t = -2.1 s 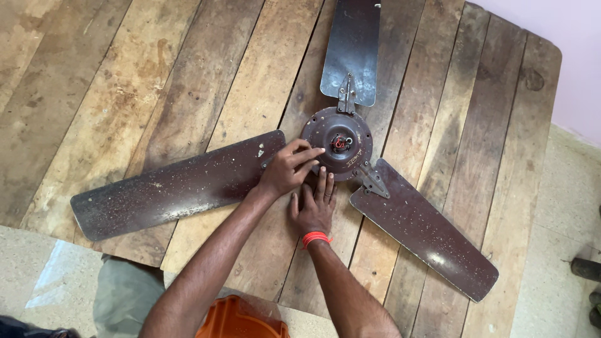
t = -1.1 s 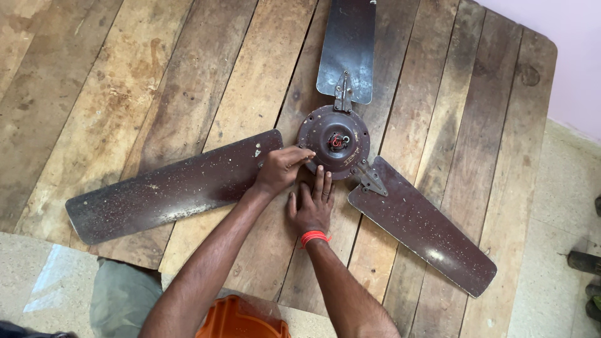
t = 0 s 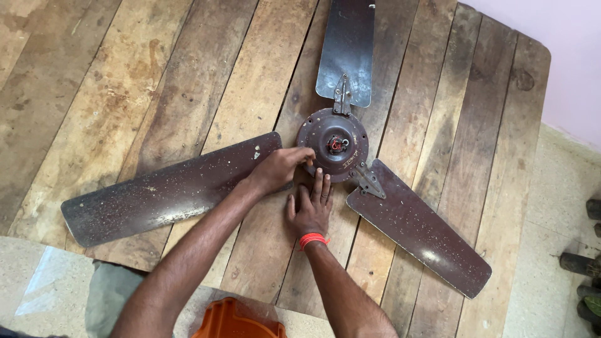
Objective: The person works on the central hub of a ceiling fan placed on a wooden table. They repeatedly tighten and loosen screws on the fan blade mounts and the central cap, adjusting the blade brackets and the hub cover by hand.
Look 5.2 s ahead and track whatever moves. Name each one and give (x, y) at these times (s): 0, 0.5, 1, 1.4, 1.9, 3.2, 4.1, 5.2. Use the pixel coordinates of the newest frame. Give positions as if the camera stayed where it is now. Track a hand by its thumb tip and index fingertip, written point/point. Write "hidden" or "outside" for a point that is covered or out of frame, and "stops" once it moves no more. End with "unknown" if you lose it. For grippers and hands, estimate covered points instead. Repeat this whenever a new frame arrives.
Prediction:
small thin metal wrench: hidden (282, 166) (301, 136) (351, 124) (363, 114) (361, 111) stops
left hand: (304, 161)/(315, 152) (290, 164)/(291, 157) (309, 136)/(312, 125) (348, 127)/(351, 117) (325, 108)/(319, 115) (324, 105)/(320, 113) (330, 104)/(320, 112) (334, 106)/(321, 112)
right hand: (292, 196)/(301, 185) (291, 191)/(300, 183) (331, 157)/(354, 147) (348, 130)/(353, 125) (359, 111)/(378, 100) (352, 108)/(364, 101) (352, 107)/(362, 108) (360, 107)/(370, 93)

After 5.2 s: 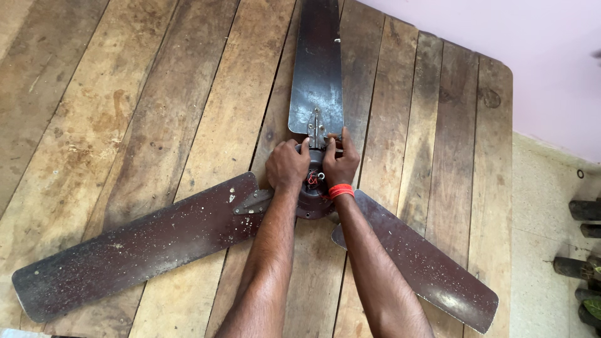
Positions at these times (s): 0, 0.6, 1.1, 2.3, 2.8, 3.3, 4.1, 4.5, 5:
right hand: (333, 139)/(341, 125) (332, 139)/(341, 124) (327, 139)/(336, 133) (324, 138)/(336, 129) (318, 142)/(326, 133) (313, 141)/(320, 137) (317, 140)/(323, 134) (317, 141)/(318, 131) (321, 139)/(318, 133)

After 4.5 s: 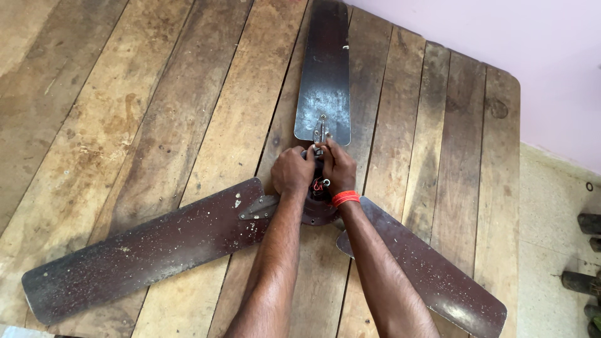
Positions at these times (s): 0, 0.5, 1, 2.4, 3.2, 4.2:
left hand: (312, 149)/(302, 154) (312, 148)/(302, 155) (313, 147)/(302, 155) (319, 154)/(314, 148) stops
right hand: (323, 147)/(324, 137) (327, 145)/(323, 140) (325, 146)/(327, 156) (330, 142)/(329, 138) (324, 145)/(336, 159) (327, 147)/(327, 143)

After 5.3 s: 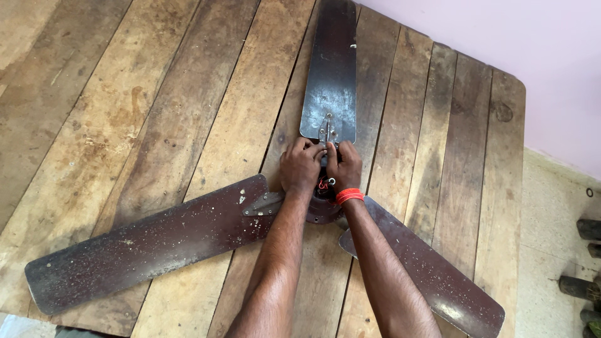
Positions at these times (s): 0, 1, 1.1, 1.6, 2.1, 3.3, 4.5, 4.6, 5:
small thin metal wrench: hidden (343, 147) (343, 148) (335, 148) hidden (337, 140) (356, 142) (356, 140) (355, 146)
left hand: (325, 154)/(320, 148) (308, 149)/(313, 139) (307, 149)/(310, 139) (307, 149)/(311, 141) (308, 150)/(311, 141) (323, 154)/(318, 145) stops
right hand: (329, 143)/(340, 155) (337, 144)/(339, 146) (335, 145)/(337, 146) (328, 146)/(330, 143) (328, 146)/(330, 148) (332, 144)/(335, 142) (357, 145)/(356, 140) stops

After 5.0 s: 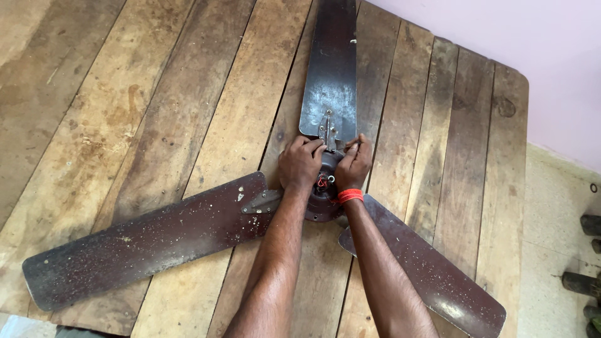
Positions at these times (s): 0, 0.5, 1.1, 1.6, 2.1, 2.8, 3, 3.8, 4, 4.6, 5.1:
right hand: (356, 147)/(357, 135) (350, 143)/(352, 133) (345, 142)/(348, 133) (339, 143)/(346, 129) (336, 142)/(348, 135) (338, 141)/(349, 143) (345, 140)/(351, 137) (339, 142)/(347, 128) (341, 144)/(347, 130) (343, 143)/(349, 136) (339, 142)/(346, 144)

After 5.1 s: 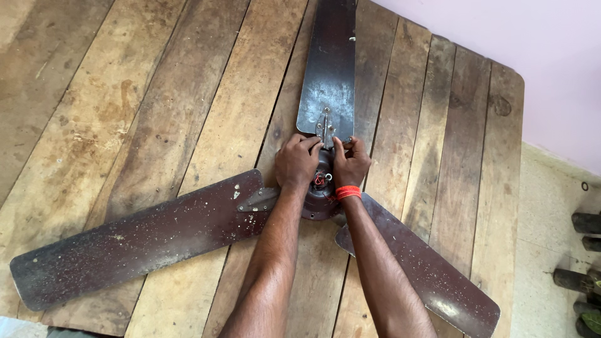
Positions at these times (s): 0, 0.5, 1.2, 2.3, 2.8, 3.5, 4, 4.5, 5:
left hand: (320, 145)/(316, 139) (320, 146)/(317, 140) (314, 137)/(308, 133) (311, 144)/(308, 137) (305, 142)/(300, 137) (305, 140)/(290, 132) (306, 140)/(288, 131) (306, 140)/(292, 135) (306, 139)/(289, 130)
right hand: (336, 138)/(344, 140) (337, 140)/(346, 132) (337, 139)/(344, 136) (352, 147)/(357, 140) (344, 135)/(351, 125) (338, 135)/(345, 126) (332, 135)/(339, 128) (328, 138)/(336, 129) (334, 138)/(341, 131)

